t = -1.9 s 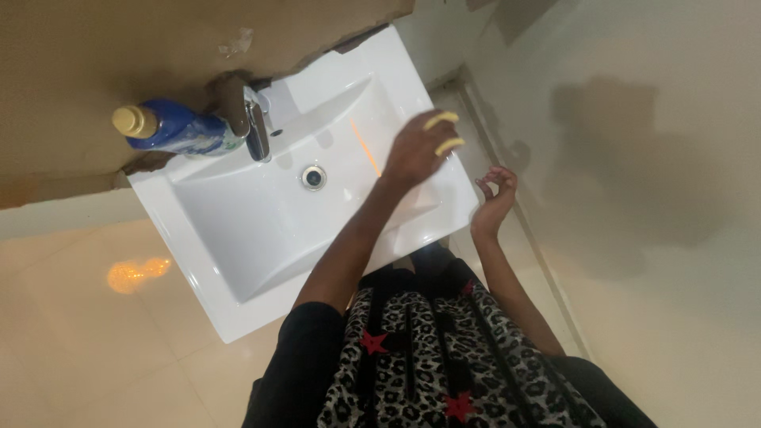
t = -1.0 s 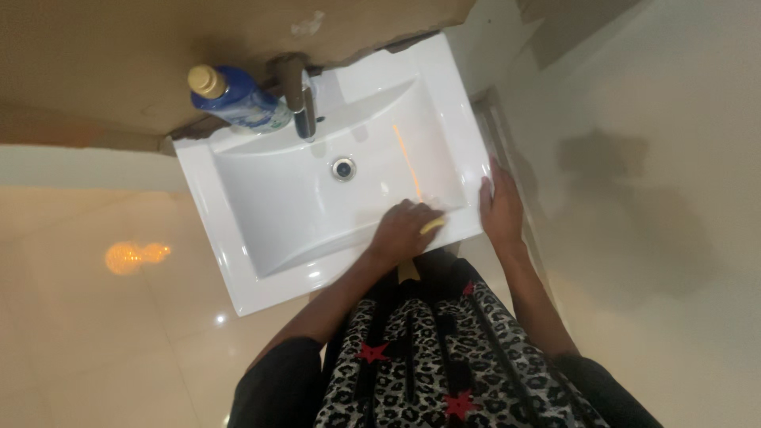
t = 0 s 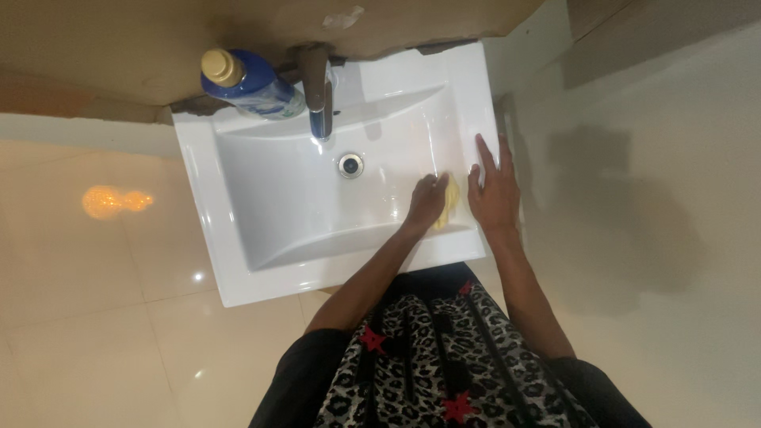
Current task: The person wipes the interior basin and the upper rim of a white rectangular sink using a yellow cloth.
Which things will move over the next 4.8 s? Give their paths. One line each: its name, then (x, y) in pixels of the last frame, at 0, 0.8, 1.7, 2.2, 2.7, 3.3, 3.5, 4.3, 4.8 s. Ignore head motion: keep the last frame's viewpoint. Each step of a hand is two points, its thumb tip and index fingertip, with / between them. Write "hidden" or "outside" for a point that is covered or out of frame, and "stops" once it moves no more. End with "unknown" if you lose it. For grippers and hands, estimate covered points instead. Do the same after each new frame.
yellow cloth: (444, 203) (441, 103) (354, 134) (279, 147) (299, 143) (395, 124) (404, 120) (418, 205) (392, 155)
left hand: (446, 176)/(442, 185) (455, 120)/(445, 91) (365, 149)/(355, 123) (292, 163)/(277, 140) (318, 154)/(295, 133) (410, 132)/(393, 110) (420, 131)/(405, 105) (428, 228)/(433, 211) (401, 171)/(400, 150)
right hand: (477, 167)/(480, 135) (478, 162)/(483, 129) (475, 167)/(477, 137) (413, 188)/(405, 158) (412, 187)/(406, 165) (428, 189)/(418, 172) (432, 203)/(422, 193) (433, 216)/(432, 224) (433, 216)/(430, 221)

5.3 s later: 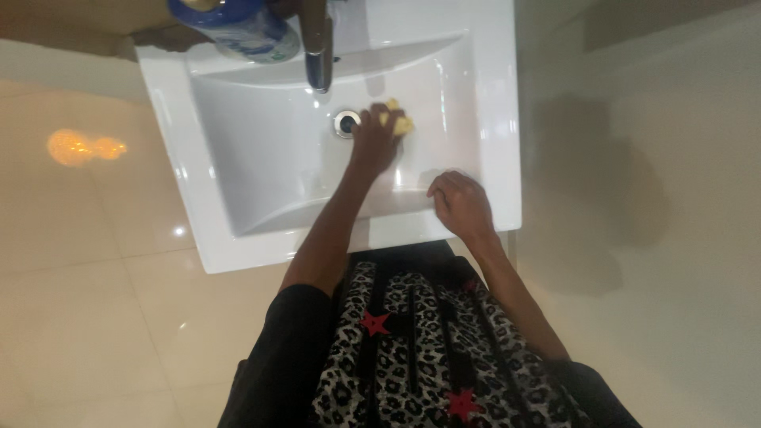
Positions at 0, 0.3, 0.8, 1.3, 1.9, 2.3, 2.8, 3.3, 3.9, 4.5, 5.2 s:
yellow cloth: (392, 120) (388, 179) (381, 143) (376, 91) (358, 170) (309, 190) (316, 152) (318, 125) (367, 99) (346, 154) (291, 118)
left hand: (401, 138)/(401, 112) (393, 192)/(399, 172) (384, 162)/(391, 141) (384, 108)/(383, 87) (362, 186)/(368, 175) (314, 194)/(310, 193) (314, 166)/(322, 156) (324, 135)/(320, 112) (373, 112)/(371, 95) (345, 167)/(350, 153) (295, 134)/(291, 116)
right hand: (438, 190)/(436, 194) (439, 191)/(435, 195) (436, 190)/(432, 194) (439, 187)/(433, 189) (436, 185)/(429, 189) (438, 186)/(430, 187) (434, 184)/(426, 187) (433, 186)/(425, 188) (434, 187)/(429, 187) (433, 184)/(427, 186) (426, 187)/(421, 187)

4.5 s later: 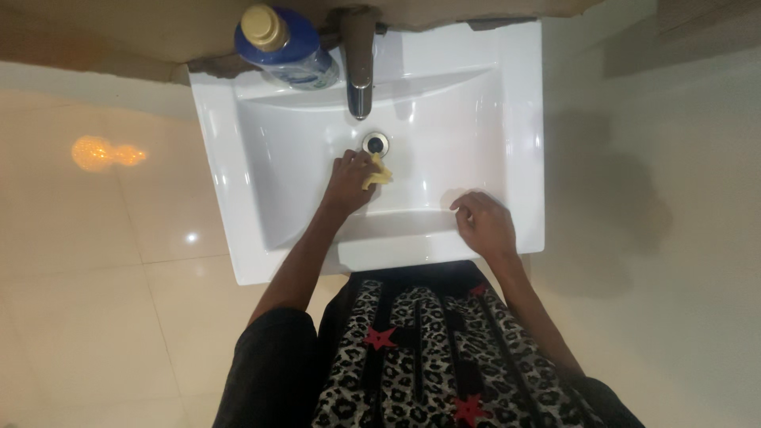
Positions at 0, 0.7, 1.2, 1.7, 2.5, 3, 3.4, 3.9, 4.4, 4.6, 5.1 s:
yellow cloth: (375, 172) (324, 136) (295, 116) (325, 117) (444, 98) (484, 93) (432, 101) (317, 108) (278, 112) (289, 114) (369, 116)
left hand: (373, 185)/(379, 171) (327, 151)/(324, 134) (304, 130)/(283, 104) (331, 138)/(317, 108) (452, 112)/(442, 91) (483, 115)/(488, 79) (425, 109)/(443, 90) (334, 126)/(347, 109) (289, 125)/(295, 105) (288, 132)/(295, 104) (379, 113)/(357, 96)

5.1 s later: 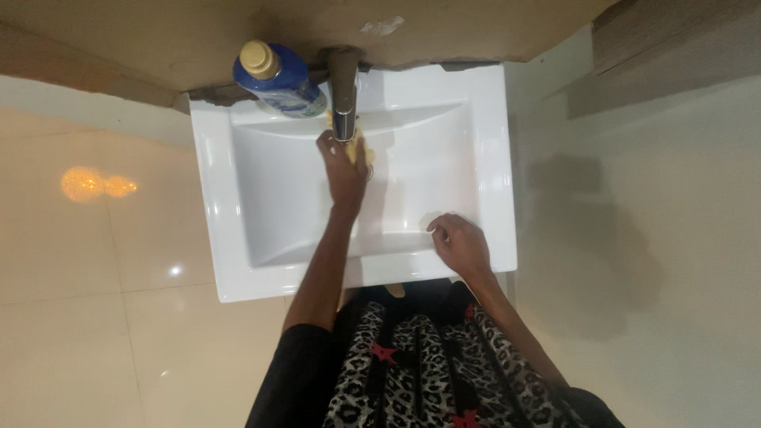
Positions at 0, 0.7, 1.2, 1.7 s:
yellow cloth: (352, 144) (403, 97) (424, 91) (467, 89)
left hand: (361, 141)/(341, 126) (411, 116)/(405, 86) (428, 111)/(425, 83) (469, 109)/(471, 80)

